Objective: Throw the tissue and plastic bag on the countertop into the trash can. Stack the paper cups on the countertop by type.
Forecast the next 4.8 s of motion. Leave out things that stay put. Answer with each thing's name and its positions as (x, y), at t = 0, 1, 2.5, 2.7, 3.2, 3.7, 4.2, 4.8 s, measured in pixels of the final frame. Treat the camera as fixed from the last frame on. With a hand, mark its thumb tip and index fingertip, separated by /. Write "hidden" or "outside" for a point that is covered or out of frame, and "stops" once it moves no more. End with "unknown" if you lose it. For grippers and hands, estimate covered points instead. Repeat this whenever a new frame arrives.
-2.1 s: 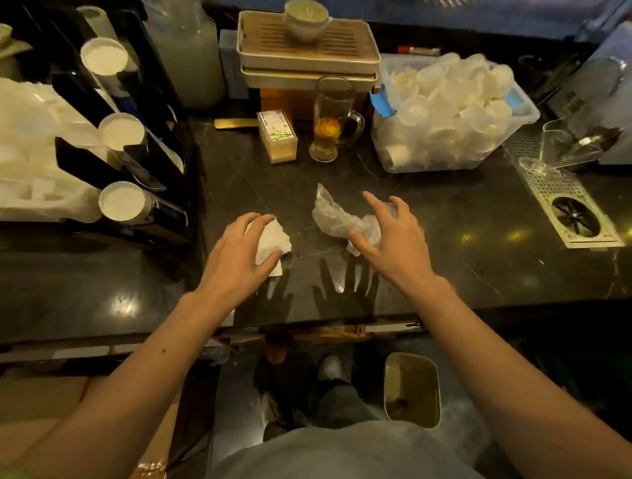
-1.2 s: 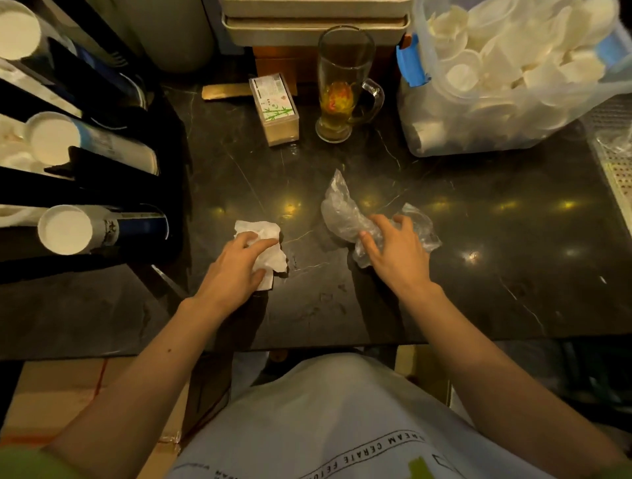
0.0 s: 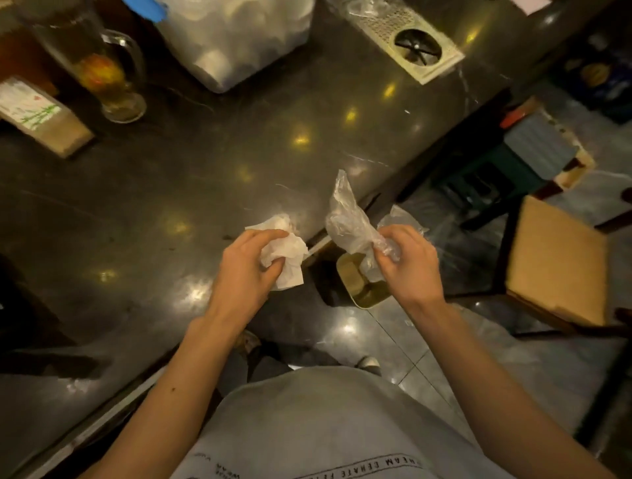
crumpled white tissue: (283, 251) (465, 273) (374, 267) (374, 265) (392, 267) (392, 267) (392, 267) hidden
clear plastic bag: (361, 227) (482, 278) (373, 266) (371, 264) (385, 271) (385, 271) (385, 271) hidden
left hand: (288, 262)/(294, 235) (425, 280)/(426, 265) (360, 278)/(350, 268) (361, 279)/(351, 268) (368, 281)/(362, 272) (406, 265)/(400, 258) (528, 211)/(520, 199) outside
right hand: (379, 249)/(381, 238) (486, 295)/(485, 289) (373, 276)/(378, 274) (370, 277)/(379, 269) (379, 278)/(380, 267) (418, 264)/(416, 253) (555, 222)/(565, 206) outside

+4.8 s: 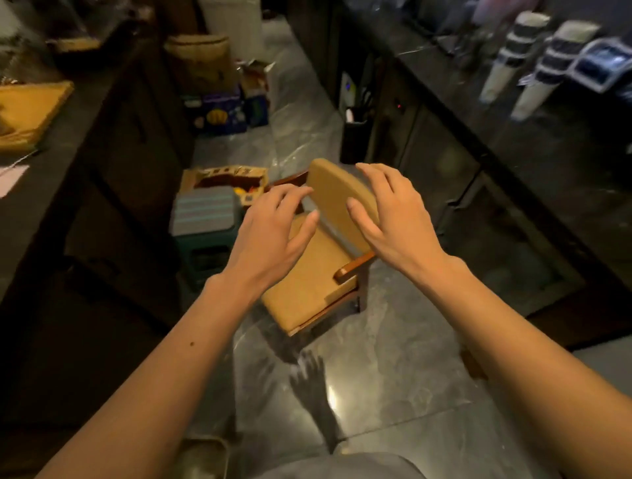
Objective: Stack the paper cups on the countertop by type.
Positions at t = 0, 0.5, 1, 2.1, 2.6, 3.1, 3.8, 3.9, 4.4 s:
white paper cup: (578, 30) (578, 30) (578, 30) (578, 30) (577, 24) outside (593, 94) (587, 100) (577, 58)
left hand: (323, 210)/(317, 186) (501, 129)/(494, 113) (541, 74)/(535, 60) (566, 40)/(560, 19) (567, 47)/(566, 32) (571, 50)/(573, 33) (565, 51)/(565, 36) (564, 52)/(564, 37) (564, 52)/(566, 41)
right hand: (360, 197)/(370, 163) (551, 125)/(570, 98) (584, 71)/(605, 50) (577, 22)/(603, 15) (568, 28)/(597, 19) outside (587, 94)/(616, 103) (579, 100)/(612, 108) (569, 32)/(604, 30)

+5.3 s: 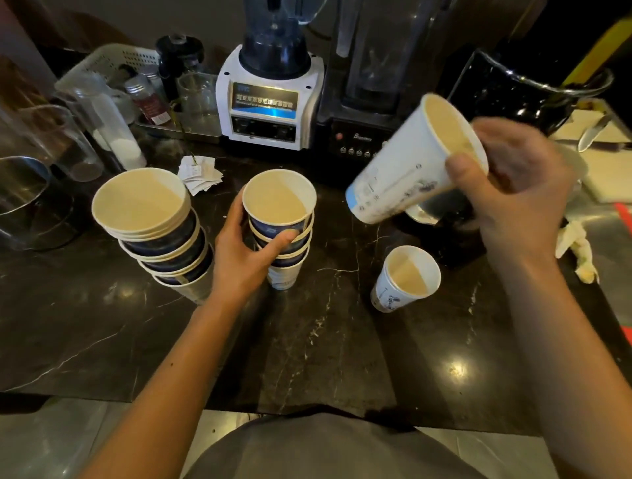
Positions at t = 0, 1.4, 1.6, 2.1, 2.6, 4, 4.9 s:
white paper cup: (419, 163) (409, 276) (409, 276) (409, 276) hidden hidden hidden
blue paper cup: (279, 207) (363, 122) (366, 190) (340, 256) stops
white paper cup: hidden (283, 218) (283, 218) (283, 218) (283, 219) (420, 264) hidden
blue paper cup: (292, 245) (292, 245) (292, 245) (292, 245) (292, 245) (292, 245) (350, 220)
left hand: (290, 231)/(254, 187) (294, 248)/(262, 195) (293, 248)/(259, 196) (296, 250)/(262, 197) (296, 251)/(263, 200) (307, 271)/(277, 220) (305, 275)/(275, 227)
right hand: (454, 149)/(473, 127) (375, 119)/(427, 52) (367, 200)/(399, 139) (326, 241)/(331, 187) (308, 234)/(299, 235) (318, 259)/(311, 232) (349, 239)/(346, 237)

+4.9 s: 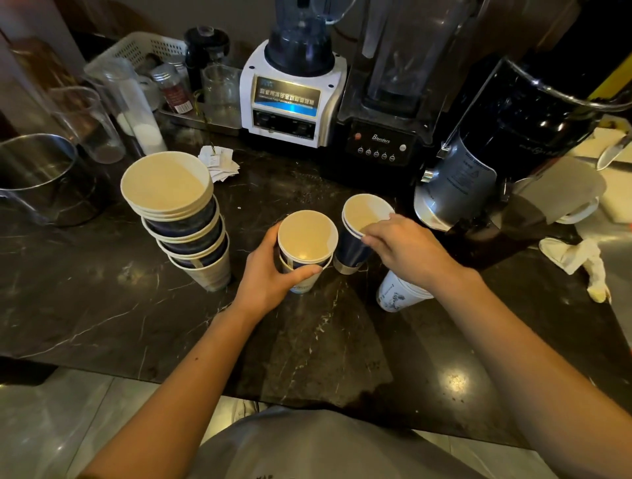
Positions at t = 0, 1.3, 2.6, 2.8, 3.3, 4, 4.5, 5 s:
white paper cup: (307, 238) (453, 238) (435, 280) stops
blue paper cup: (299, 264) (299, 264) (395, 175) (376, 210) (370, 227) stops
white paper cup: (303, 283) (303, 283) (303, 283) (308, 255) (328, 225) (408, 218) (413, 219) (465, 234)
left hand: (318, 269)/(290, 220) (315, 269)/(288, 220) (313, 278)/(295, 227) (313, 278)/(294, 227) (335, 244)/(299, 172) (286, 198)/(233, 113) (222, 219)/(205, 151) (212, 224)/(197, 160)
right hand: (363, 237)/(360, 235) (474, 244)/(469, 241) (409, 190)/(406, 183) (377, 232)/(371, 232) (334, 269)/(348, 188) (390, 238)/(433, 166) (397, 240)/(444, 168) (444, 254)/(507, 196)

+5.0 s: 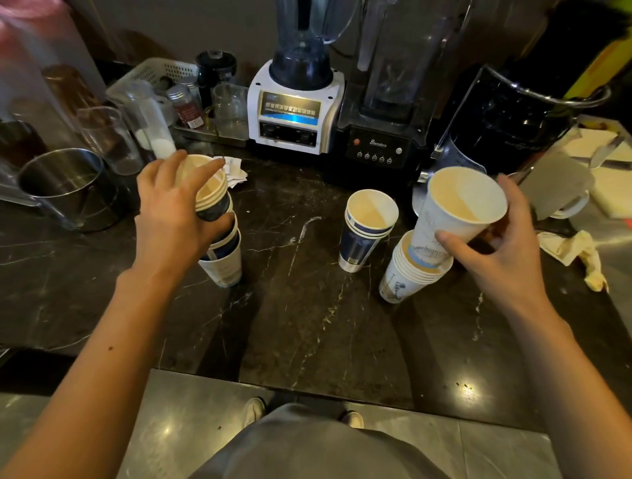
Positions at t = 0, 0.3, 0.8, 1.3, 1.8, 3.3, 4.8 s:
white paper cup: (452, 215) (430, 249) (422, 249) (422, 249) (422, 249) (422, 249) hidden
white paper cup: (201, 180) (201, 180) (201, 180) (210, 184) (294, 199) (462, 207) (415, 241)
white paper cup: hidden hidden hidden hidden hidden (295, 211) (356, 122)
blue paper cup: (216, 208) (216, 208) (216, 208) (204, 219) (281, 234) (292, 223) (292, 223)
blue paper cup: (207, 237) (207, 237) (207, 237) (220, 236) (289, 252) (284, 256) (284, 256)
blue paper cup: (224, 249) (224, 249) (224, 249) (264, 260) (298, 270) (304, 271) (304, 271)
white paper cup: (225, 272) (225, 272) (225, 272) (230, 272) (289, 288) (296, 290) (296, 290)
left hand: (227, 218)/(214, 160) (229, 220)/(214, 159) (231, 232)/(152, 172) (247, 240)/(203, 188) (315, 259)/(283, 202) (317, 247)/(278, 198) (314, 248)/(282, 199)
right hand: (436, 237)/(490, 183) (412, 269)/(445, 224) (324, 249)/(350, 187) (209, 214)/(236, 147) (285, 226)/(313, 159) (467, 201)/(504, 157) (398, 96)/(396, 93)

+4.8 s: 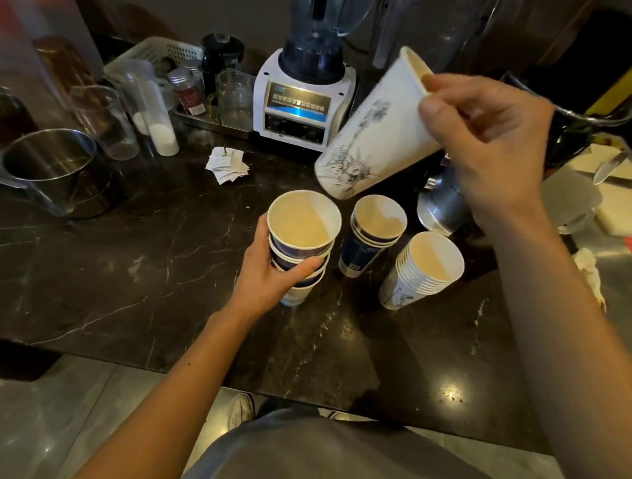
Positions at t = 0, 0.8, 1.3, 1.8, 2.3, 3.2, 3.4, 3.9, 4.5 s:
white paper cup: (380, 130) (459, 236) (438, 251) (438, 251) (438, 251) (438, 251) (438, 251) hidden hidden
blue paper cup: (304, 226) (304, 226) (304, 226) (379, 145) (375, 214) (379, 211) stops
white paper cup: hidden hidden hidden (301, 234) (301, 234) (481, 168) (456, 225) (438, 253) (438, 253)
blue paper cup: (287, 263) (287, 263) (287, 263) (287, 263) (287, 263) (287, 263) (287, 263) (287, 263) (397, 158)
left hand: (320, 257)/(289, 202) (319, 258)/(285, 203) (318, 256)/(285, 203) (318, 263)/(284, 206) (320, 265)/(290, 214) (319, 264)/(288, 211) (320, 265)/(287, 211) (321, 275)/(295, 219) (317, 277)/(289, 221)
right hand: (428, 105)/(425, 101) (453, 234)/(457, 216) (333, 250)/(328, 207) (454, 113)/(445, 114) (370, 234)/(365, 220) (547, 164)/(535, 168) (480, 229)/(474, 228) (321, 269)/(312, 248) (424, 168)/(418, 160)

